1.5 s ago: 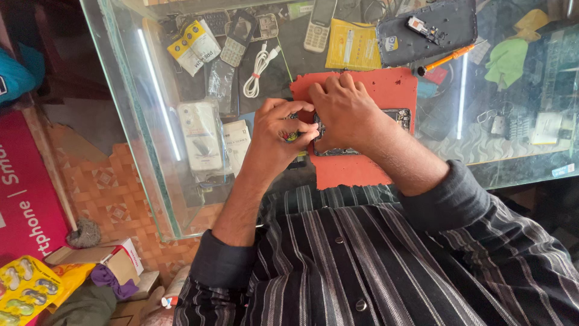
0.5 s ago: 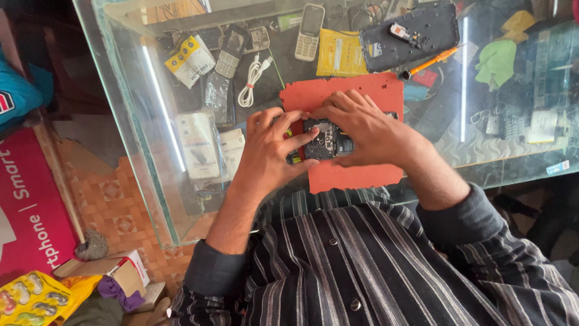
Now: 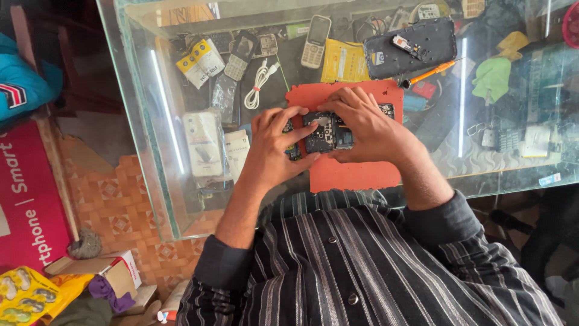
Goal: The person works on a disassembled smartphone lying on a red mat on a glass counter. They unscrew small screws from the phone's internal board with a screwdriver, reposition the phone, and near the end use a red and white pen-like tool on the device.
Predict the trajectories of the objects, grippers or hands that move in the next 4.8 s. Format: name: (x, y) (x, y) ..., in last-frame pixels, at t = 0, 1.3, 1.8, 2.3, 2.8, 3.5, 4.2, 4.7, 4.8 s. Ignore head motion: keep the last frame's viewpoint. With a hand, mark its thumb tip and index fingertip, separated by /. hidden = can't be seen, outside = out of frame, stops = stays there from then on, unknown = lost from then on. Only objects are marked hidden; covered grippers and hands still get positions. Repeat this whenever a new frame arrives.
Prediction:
opened smartphone: (349, 129) (349, 130) (349, 129) (349, 128) (352, 128) (348, 131) (347, 132) (343, 135) (340, 138)
small black phone speaker module: (413, 50) (413, 50) (413, 50) (413, 50) (413, 50) (413, 50) (415, 49) (415, 48) (410, 75)
left hand: (314, 158)/(315, 129) (306, 149)/(318, 127) (306, 152)/(316, 129) (307, 149)/(317, 128) (313, 149)/(323, 117) (329, 161)/(318, 128) (333, 162)/(318, 129) (329, 165)/(313, 131) (326, 166)/(310, 131)
right hand: (335, 155)/(319, 106) (333, 149)/(334, 109) (321, 154)/(333, 106) (319, 155)/(334, 105) (404, 106)/(412, 97) (408, 106)/(408, 97) (403, 55)/(403, 40) (423, 52)/(421, 46) (419, 74)/(418, 62)

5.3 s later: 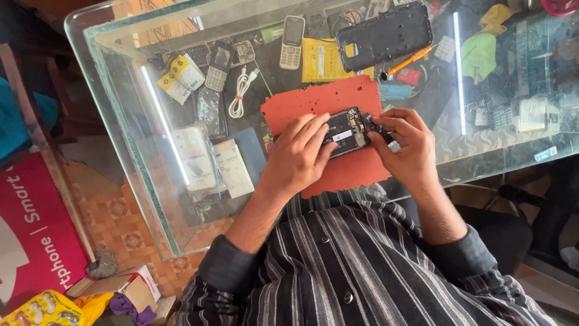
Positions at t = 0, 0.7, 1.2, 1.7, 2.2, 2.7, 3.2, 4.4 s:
black phone back cover: (385, 37) (385, 37) (385, 37) (385, 37) (385, 37) (385, 38) (337, 38) (325, 51)
small black phone speaker module: (379, 129) (357, 130) (345, 133) (368, 118) (387, 110) (387, 109) (377, 125) (357, 124)
small white SIM tray: hidden (347, 134) (348, 112) (349, 91) (350, 71) hidden hidden (293, 65)
left hand: (335, 145)/(327, 122) (350, 148)/(351, 128) (344, 144)/(347, 137) (332, 118)/(339, 112) (345, 72)/(347, 34) (358, 69)/(350, 9) (310, 71)/(296, 24) (331, 127)/(346, 108)
right hand: (374, 133)/(376, 119) (361, 151)/(351, 137) (351, 155)/(360, 136) (370, 137)/(382, 124) (387, 130)/(399, 117) (390, 128)/(401, 116) (378, 140)/(385, 128) (359, 147)/(361, 130)

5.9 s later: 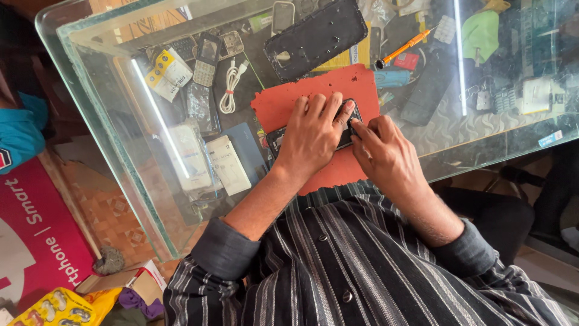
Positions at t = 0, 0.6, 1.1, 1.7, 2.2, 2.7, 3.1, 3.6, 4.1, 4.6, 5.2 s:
opened smartphone: (315, 133) (315, 132) (317, 134) (314, 134) (323, 140) (330, 152) (325, 159) stops
black phone back cover: (316, 40) (316, 40) (316, 40) (314, 39) (313, 37) (310, 69) (306, 97) stops
orange screwdriver: (404, 47) (404, 47) (404, 47) (387, 66) (338, 123) (342, 135) (344, 145) (432, 145) (379, 179) (350, 193) (344, 194)
small black phone speaker module: (355, 118) (356, 118) (357, 121) (362, 148) stops
left hand: (338, 121)/(348, 98) (331, 121)/(348, 102) (331, 118)/(351, 105) (306, 83)/(273, 8) (286, 36)/(291, 10) (270, 65)/(280, 51) (270, 97)/(274, 84) (291, 112)/(291, 114) (305, 133)/(297, 134) (313, 192)/(290, 184) (315, 187)/(292, 177)
right hand: (355, 142)/(355, 123) (367, 135)/(367, 121) (392, 92)/(390, 82) (394, 72)/(391, 65) (342, 161)/(327, 113) (355, 171)/(334, 122) (350, 176)/(335, 135) (410, 140)/(421, 142) (365, 178)/(388, 158) (340, 197)/(380, 197) (336, 194)/(368, 199)

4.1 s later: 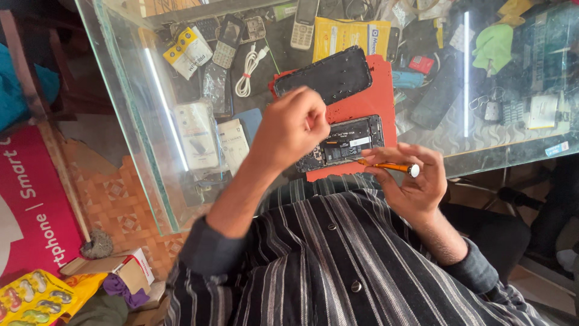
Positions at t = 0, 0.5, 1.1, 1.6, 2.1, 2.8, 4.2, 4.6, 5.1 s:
orange screwdriver: (391, 167) (361, 176) (355, 177) (351, 166) (355, 163) (333, 169) (335, 165) stops
left hand: (320, 118)/(313, 118) (321, 178)/(300, 167) (323, 174)/(302, 161) (324, 158)/(302, 146) (324, 156)/(301, 149) (321, 159)/(304, 151) (313, 162)/(302, 147) (313, 164)/(304, 149) (286, 157)/(273, 144)
right hand: (375, 167)/(401, 145) (349, 182)/(391, 181) (345, 179)/(379, 183) (342, 166)/(373, 170) (346, 163)/(377, 165) (332, 168)/(342, 170) (334, 164)/(346, 164) stops

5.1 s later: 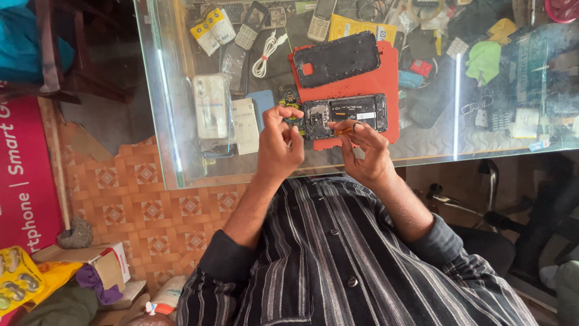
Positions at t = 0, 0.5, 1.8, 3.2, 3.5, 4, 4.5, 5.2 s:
opened smartphone: (345, 117) (345, 117) (345, 117) (346, 117) (346, 118) (347, 119) (347, 117) (358, 111)
left hand: (296, 129)/(286, 112) (292, 128)/(286, 112) (311, 136)/(300, 106) (316, 145)/(300, 100) (321, 135)/(306, 97) (317, 145)/(307, 99) (318, 144)/(306, 98) (327, 132)/(312, 93)
right hand: (342, 137)/(356, 124) (343, 136)/(356, 125) (337, 140)/(351, 131) (333, 132)/(347, 121) (336, 131)/(345, 123) (336, 137)/(349, 123) (340, 131)/(359, 118) (348, 133)/(369, 123)

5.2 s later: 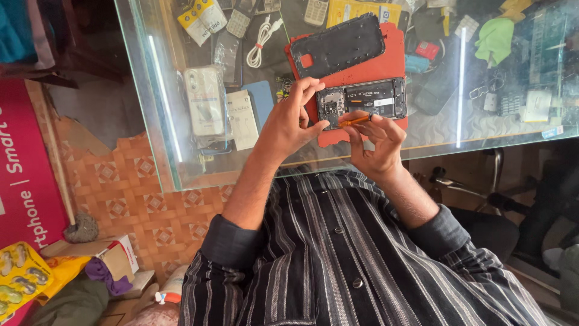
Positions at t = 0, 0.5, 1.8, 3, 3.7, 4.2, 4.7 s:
orange screwdriver: (357, 120) (345, 126) (345, 128) (411, 91) (374, 106) (360, 107) (335, 85)
left hand: (328, 126)/(311, 85) (332, 125)/(311, 83) (328, 126)/(310, 84) (334, 61)/(333, 59) (328, 120)/(310, 107) (331, 118)/(312, 102) (297, 108)/(306, 81)
right hand: (351, 127)/(373, 117) (344, 130)/(356, 125) (336, 133)/(355, 125) (390, 100)/(438, 79) (358, 116)/(404, 103) (349, 116)/(384, 106) (335, 89)/(348, 80)

